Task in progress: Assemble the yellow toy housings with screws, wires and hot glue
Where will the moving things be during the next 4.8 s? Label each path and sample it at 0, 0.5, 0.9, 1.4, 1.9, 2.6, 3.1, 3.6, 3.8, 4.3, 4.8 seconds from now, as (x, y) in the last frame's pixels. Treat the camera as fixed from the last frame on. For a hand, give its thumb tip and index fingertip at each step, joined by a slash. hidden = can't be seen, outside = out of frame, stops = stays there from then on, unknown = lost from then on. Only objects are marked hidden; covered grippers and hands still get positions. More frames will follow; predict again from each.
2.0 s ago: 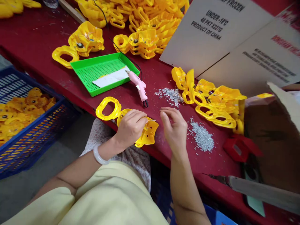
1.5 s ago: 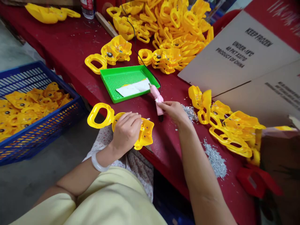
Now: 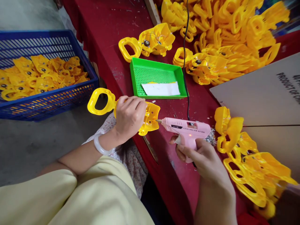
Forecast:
yellow toy housing with ring handle: (124, 111) (124, 111) (124, 111) (141, 122) (148, 125) (150, 124) stops
pink hot glue gun: (187, 132) (188, 134) (201, 127) (187, 100) (191, 103) stops
left hand: (146, 105)/(146, 108) (146, 104)/(146, 107) (146, 104)/(147, 107) (163, 125)/(163, 126) (172, 133)/(171, 133) (176, 145)/(170, 143) (173, 141)/(169, 142) (173, 141)/(169, 143) (174, 141)/(169, 142) (167, 146)/(173, 148) (168, 150)/(173, 148)
right hand: (177, 143)/(188, 153) (176, 146)/(182, 156) (187, 140)/(183, 136) (181, 105)/(178, 107) (182, 139)/(181, 137) (177, 150)/(177, 150) (178, 149)/(175, 151) (178, 149)/(175, 150) (179, 147)/(177, 145) (178, 148)/(175, 135) (178, 147)/(175, 136)

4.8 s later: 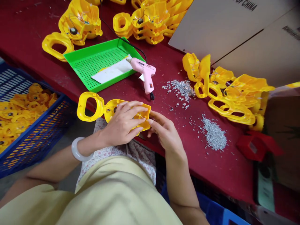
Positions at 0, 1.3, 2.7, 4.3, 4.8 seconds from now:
yellow toy housing with ring handle: (115, 112) (120, 112) (112, 106) (71, 14) (71, 14)
yellow toy housing with ring handle: (205, 73) (205, 73) (205, 73) (205, 73) (211, 68)
left hand: (142, 127)/(147, 123) (126, 125)/(125, 105) (83, 115)/(77, 93) unknown
right hand: (148, 120)/(145, 111) (147, 118)/(145, 111) (158, 122)/(157, 116) (205, 113)/(202, 108) (212, 75)/(202, 79)

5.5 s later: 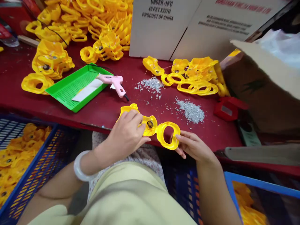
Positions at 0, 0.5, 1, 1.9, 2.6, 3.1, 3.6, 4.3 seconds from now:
yellow toy housing with ring handle: (147, 124) (147, 125) (141, 126) (140, 125) (140, 123) (137, 122) stops
small round black component with wires: (150, 124) (151, 123) (150, 122) (146, 126) (144, 128) (142, 127) stops
left hand: (148, 137)/(143, 129) (146, 128)/(149, 127) (136, 119)/(141, 114) (140, 127)/(143, 127) (139, 132)/(139, 133) (136, 132)/(140, 131) stops
right hand: (175, 136)/(173, 139) (172, 125)/(171, 124) (154, 124)/(155, 124) (150, 127)/(148, 125) (147, 129)/(145, 128) (145, 127)/(145, 127) stops

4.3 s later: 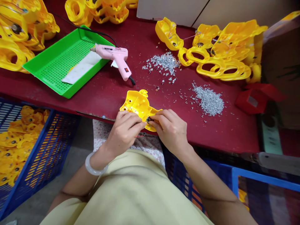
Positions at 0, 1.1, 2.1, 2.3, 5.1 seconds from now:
yellow toy housing with ring handle: (144, 114) (147, 115) (153, 115) (152, 115) (152, 119)
gray electric screwdriver: (280, 164) (280, 164) (280, 164) (280, 164) (273, 176)
small round black component with wires: (149, 119) (152, 120) (156, 119) (155, 120) (153, 121)
left hand: (142, 126)/(147, 126) (138, 109)/(136, 113) (144, 116)/(147, 113) (143, 112)/(148, 112) (167, 145)/(165, 142)
right hand: (151, 119)/(152, 120) (157, 127)/(153, 122) stops

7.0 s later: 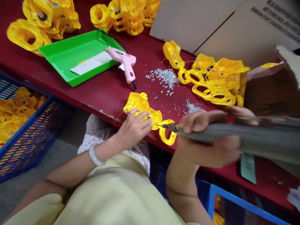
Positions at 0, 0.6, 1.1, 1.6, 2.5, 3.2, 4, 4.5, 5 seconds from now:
gray electric screwdriver: hidden hidden hidden hidden hidden hidden hidden (262, 169) (271, 187)
small silver screw: hidden hidden hidden (146, 142) (152, 138) hidden hidden hidden hidden
left hand: (149, 128)/(153, 129) (160, 89)/(163, 90) (165, 121)/(166, 123) (149, 141)/(148, 142) (151, 136)/(150, 132) (151, 124)/(161, 111) (151, 123)/(159, 112) (145, 127)/(143, 126) (129, 110)/(128, 100)
right hand: (221, 133)/(227, 115) (240, 168)/(245, 150) (243, 167)/(258, 153) (234, 183)/(235, 163) (246, 173)/(255, 154) (198, 126)/(207, 115) (185, 122)/(189, 116) (249, 153)/(268, 148) (195, 139)/(198, 130)

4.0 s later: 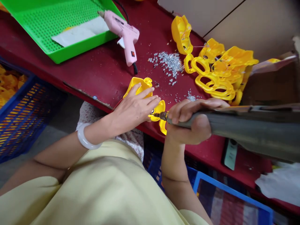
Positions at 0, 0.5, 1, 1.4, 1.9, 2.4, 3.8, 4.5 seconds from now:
yellow toy housing with ring handle: (151, 105) (148, 108) (146, 108) (141, 110) (142, 113) stops
gray electric screwdriver: hidden (299, 179) outside stops
small round black component with wires: hidden (147, 111) (145, 110) (139, 112) (140, 114) stops
left hand: (150, 114)/(161, 102) (144, 117)/(142, 117) (127, 98)/(126, 85) (130, 92)/(132, 95) (134, 96)/(139, 104) (137, 98)/(141, 93) (145, 92)/(142, 95) (147, 96)/(151, 92)
right hand: (199, 115)/(205, 108) (250, 149)/(272, 145) (196, 133)/(200, 123) (151, 129)/(149, 129) (145, 92)/(140, 89) (146, 85)/(139, 84) (150, 100)/(147, 100) (153, 91)/(156, 84)

